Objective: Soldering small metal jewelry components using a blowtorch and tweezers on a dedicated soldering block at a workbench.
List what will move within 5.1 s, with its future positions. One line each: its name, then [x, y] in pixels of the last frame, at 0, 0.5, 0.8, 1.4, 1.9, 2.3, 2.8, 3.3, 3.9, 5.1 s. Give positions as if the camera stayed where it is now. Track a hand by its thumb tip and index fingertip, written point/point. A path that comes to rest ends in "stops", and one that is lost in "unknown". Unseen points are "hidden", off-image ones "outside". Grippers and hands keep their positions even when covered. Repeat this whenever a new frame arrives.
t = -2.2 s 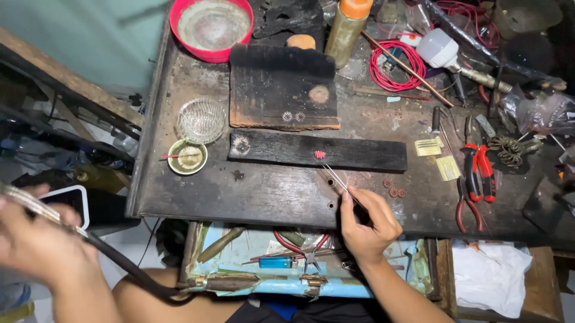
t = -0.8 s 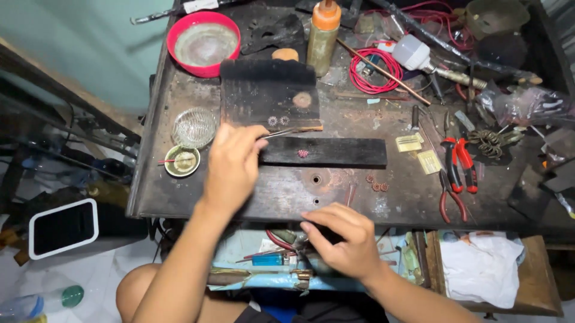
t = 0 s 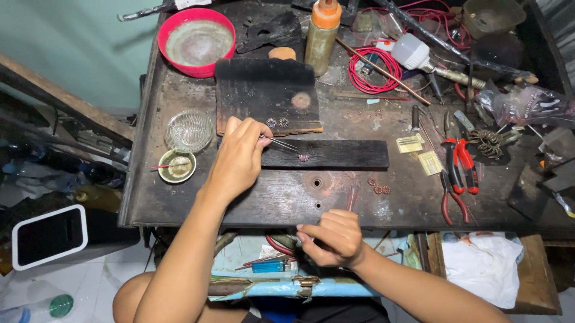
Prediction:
metal tweezers: [275, 142] [278, 147] [280, 143] [301, 158] [322, 180] [340, 183] [347, 190] [349, 195] [347, 195] [279, 148]
small round filigree jewelry piece: [303, 157] [303, 160] [311, 146] [325, 133] [305, 152] [326, 156] [335, 166] [339, 171] [334, 167] [306, 155]
left hand: [264, 137]/[268, 139] [265, 142]/[269, 146] [266, 144]/[271, 148] [287, 170]/[293, 167] [330, 192]/[328, 196] [349, 199]/[343, 211] [354, 206]/[351, 216] [355, 210]/[351, 217] [360, 215]/[352, 225] [266, 143]/[271, 143]
right hand: [300, 232]/[300, 230] [300, 230]/[301, 229] [305, 229]/[305, 227] [327, 224]/[323, 211] [347, 218]/[335, 191] [366, 220]/[350, 190] [373, 228]/[356, 198] [375, 234]/[356, 203] [372, 243]/[360, 205] [344, 221]/[343, 204]

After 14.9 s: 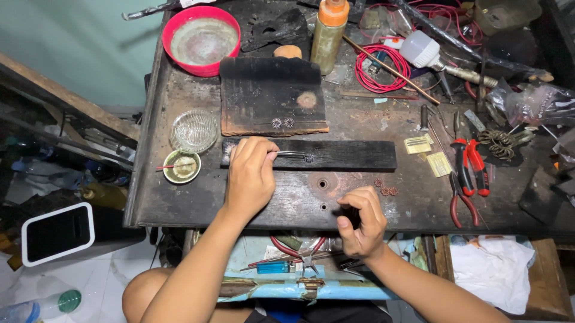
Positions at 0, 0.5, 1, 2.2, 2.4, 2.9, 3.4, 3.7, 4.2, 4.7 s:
metal tweezers: [283, 153] [283, 152] [283, 152] [280, 180] [267, 193] [263, 202] [264, 201] [264, 201] [264, 201] [268, 163]
left hand: [273, 152]/[276, 154] [274, 151]/[277, 153] [273, 152]/[278, 153] [277, 182]/[282, 179] [272, 192]/[271, 188] [269, 201]/[265, 198] [270, 200]/[267, 199] [271, 199]/[267, 199] [270, 200]/[267, 199] [271, 166]/[270, 160]

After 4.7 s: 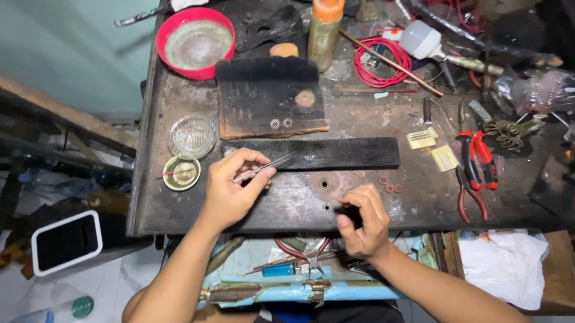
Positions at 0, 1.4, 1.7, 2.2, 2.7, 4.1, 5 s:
metal tweezers: [265, 167] [282, 159] [282, 159] [282, 158] [280, 158] [264, 196] [279, 153]
left hand: [269, 170]/[267, 165] [279, 162]/[281, 160] [280, 162]/[282, 161] [280, 161]/[281, 161] [277, 161]/[279, 160] [260, 199]/[264, 195] [269, 156]/[272, 154]
right hand: [340, 217]/[339, 203] [337, 217]/[337, 203] [337, 217]/[337, 203] [337, 217]/[337, 203] [337, 218]/[338, 203] [339, 214]/[339, 200] [299, 230]/[301, 210]

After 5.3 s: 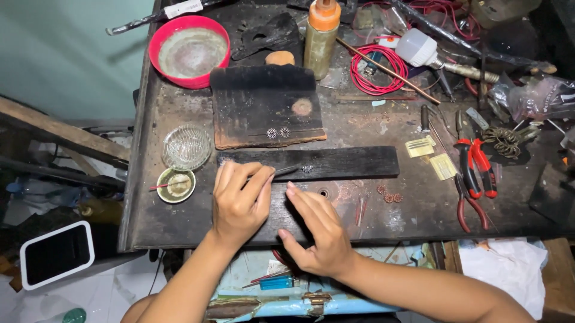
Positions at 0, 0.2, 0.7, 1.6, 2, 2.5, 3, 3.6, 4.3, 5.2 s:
metal tweezers: [279, 172] [282, 174] [290, 173] [294, 172] [294, 172] [294, 172] [293, 172] [292, 172] [291, 197] [285, 213]
left hand: [267, 172]/[270, 172] [272, 172]/[276, 172] [276, 172]/[283, 171] [280, 173]/[285, 170] [280, 174]/[285, 171] [280, 173]/[285, 170] [279, 174]/[285, 170] [280, 175]/[285, 170] [285, 198]/[286, 198] [96, 164]/[95, 160]
right hand: [281, 230]/[291, 193] [280, 229]/[289, 193] [277, 231]/[287, 188] [276, 231]/[286, 187] [276, 231]/[285, 187] [276, 231]/[286, 187] [276, 232]/[286, 188] [276, 232]/[286, 188] [293, 242]/[295, 226] [287, 307]/[320, 304]

